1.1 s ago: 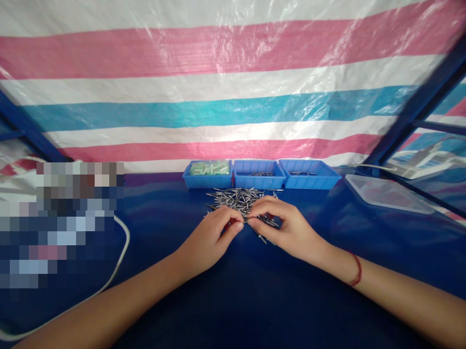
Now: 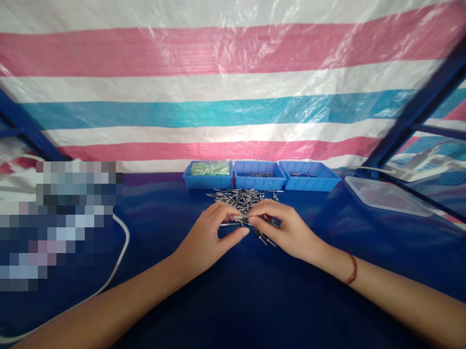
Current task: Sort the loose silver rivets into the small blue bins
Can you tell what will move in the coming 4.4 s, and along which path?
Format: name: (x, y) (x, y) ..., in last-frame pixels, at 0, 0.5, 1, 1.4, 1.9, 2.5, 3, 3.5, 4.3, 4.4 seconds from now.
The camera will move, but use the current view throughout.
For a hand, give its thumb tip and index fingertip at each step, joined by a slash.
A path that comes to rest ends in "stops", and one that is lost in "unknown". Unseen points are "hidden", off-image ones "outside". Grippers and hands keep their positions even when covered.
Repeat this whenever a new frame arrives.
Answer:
silver rivet: (243, 220) (299, 174) hidden hidden hidden hidden hidden hidden hidden hidden
silver rivet: hidden hidden hidden (241, 222) (246, 223) (241, 223) (297, 175) hidden hidden hidden
left hand: (242, 227)/(238, 222) (224, 221)/(225, 223) (233, 217)/(234, 221) (237, 221)/(239, 223) (243, 231)/(245, 227) (241, 226)/(239, 224) (230, 222)/(233, 216) (228, 222)/(231, 223) (240, 223)/(241, 225) (241, 223)/(244, 221)
right hand: (252, 217)/(249, 219) (311, 167)/(304, 172) (260, 206)/(260, 207) (252, 221)/(250, 222) (252, 222)/(251, 224) (252, 225)/(249, 229) (302, 167)/(302, 174) (276, 183)/(272, 198) (248, 229)/(243, 228) (249, 229)/(243, 228)

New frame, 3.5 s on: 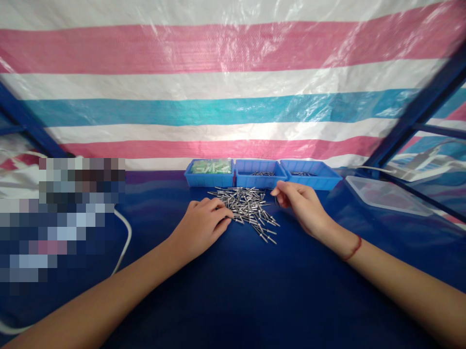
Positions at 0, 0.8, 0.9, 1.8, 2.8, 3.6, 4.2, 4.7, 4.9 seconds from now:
silver rivet: hidden (245, 221) (246, 219) (247, 220) (302, 173) hidden hidden hidden hidden
left hand: (230, 219)/(232, 220) (241, 220)/(243, 223) (242, 221)/(245, 219) (242, 221)/(243, 220) (204, 213)/(212, 216) (221, 211)/(213, 218) (226, 211)/(225, 208) (222, 211)/(223, 212) (227, 210)/(229, 212)
right hand: (277, 181)/(273, 196) (249, 226)/(244, 226) (250, 226)/(245, 226) (252, 223)/(249, 225) (310, 167)/(310, 163) (261, 210)/(256, 208) (257, 215)/(253, 213) (255, 219)/(251, 219) (255, 218)/(250, 219)

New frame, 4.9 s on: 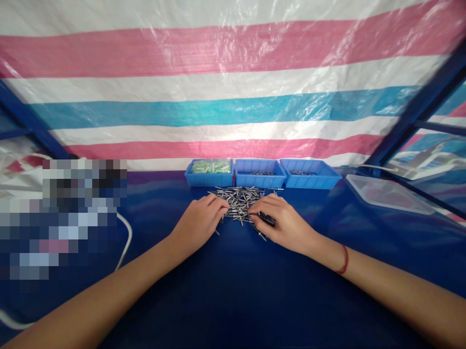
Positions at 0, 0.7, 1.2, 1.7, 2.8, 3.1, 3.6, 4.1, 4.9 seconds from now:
silver rivet: hidden (245, 218) (242, 218) (249, 206) hidden hidden hidden hidden hidden
silver rivet: hidden hidden hidden hidden (244, 220) (244, 213) (245, 218) (240, 216) (287, 167)
left hand: (226, 209)/(228, 211) (244, 222)/(247, 225) (242, 221)/(242, 221) (239, 218)/(236, 216) (240, 223)/(241, 226) (237, 215)/(239, 215) (244, 222)/(246, 220) (240, 219)/(240, 218) (238, 218)/(241, 217)
right hand: (253, 217)/(249, 218) (251, 219)/(247, 217) (253, 217)/(249, 218) (255, 208)/(254, 213) (252, 216)/(252, 217) (249, 220)/(247, 224) (249, 217)/(249, 219) (249, 218)/(247, 216) (288, 173)/(285, 178)

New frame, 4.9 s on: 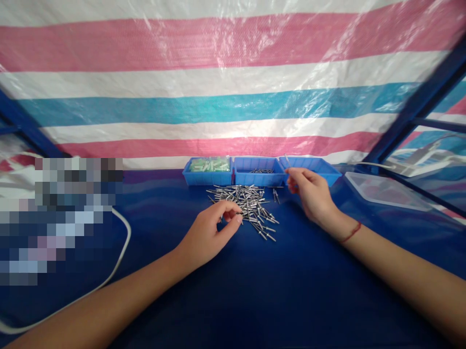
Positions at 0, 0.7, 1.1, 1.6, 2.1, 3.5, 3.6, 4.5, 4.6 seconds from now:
silver rivet: hidden hidden (250, 231) (247, 221) (247, 221) (299, 170) hidden hidden hidden
left hand: (238, 218)/(240, 216) (251, 240)/(264, 230) (245, 230)/(244, 232) (244, 220)/(244, 218) (242, 219)/(244, 219) (224, 219)/(216, 220) (219, 222)/(205, 224) (209, 234)/(205, 231) (206, 240)/(199, 238)
right hand: (288, 171)/(285, 176) (268, 193)/(270, 201) (255, 227)/(257, 222) (250, 226)/(251, 231) (249, 228)/(249, 232) (304, 164)/(302, 165) (305, 165)/(305, 164) (263, 200)/(264, 199) (263, 201)/(264, 199)

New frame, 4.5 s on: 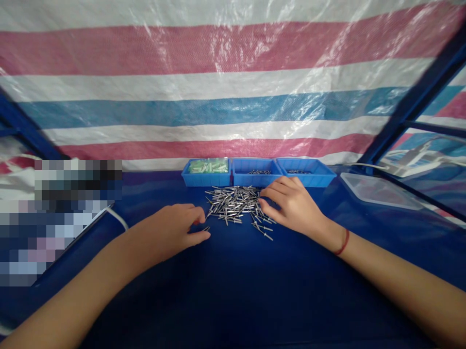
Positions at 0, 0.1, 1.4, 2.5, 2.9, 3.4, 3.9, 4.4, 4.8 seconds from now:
silver rivet: (206, 230) (203, 234) (246, 214) (238, 216) (278, 162) (297, 170) hidden hidden hidden
left hand: (207, 234)/(204, 231) (205, 240)/(198, 238) (245, 221)/(250, 226) (242, 219)/(240, 218) (242, 221)/(243, 213) (254, 232)/(260, 231) (268, 222)/(266, 223) (252, 196)/(253, 200) (252, 204)/(256, 207)
right hand: (261, 201)/(261, 199) (260, 201)/(261, 199) (249, 216)/(248, 217) (248, 219)/(243, 220) (284, 169)/(281, 173) (299, 168)/(296, 167) (275, 191)/(272, 193) (258, 204)/(255, 210) (261, 200)/(260, 203)

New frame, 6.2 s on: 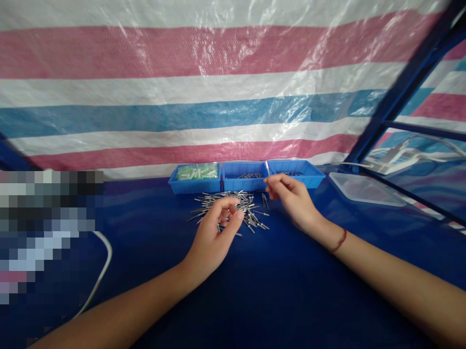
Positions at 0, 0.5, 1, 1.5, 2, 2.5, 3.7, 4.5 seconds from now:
silver rivet: hidden hidden hidden (245, 208) (244, 209) (244, 210) (248, 196) hidden
left hand: (240, 213)/(240, 205) (240, 216)/(244, 210) (242, 217)/(246, 211) (248, 220)/(252, 216) (249, 219)/(252, 222) (246, 218)/(249, 217) (242, 215)/(239, 207) (239, 211)/(241, 206)
right hand: (268, 180)/(266, 187) (268, 187)/(268, 195) (264, 212)/(264, 216) (246, 209)/(245, 214) (246, 210)/(246, 212) (248, 211)/(248, 215) (249, 203)/(247, 210) (265, 211)/(265, 216)

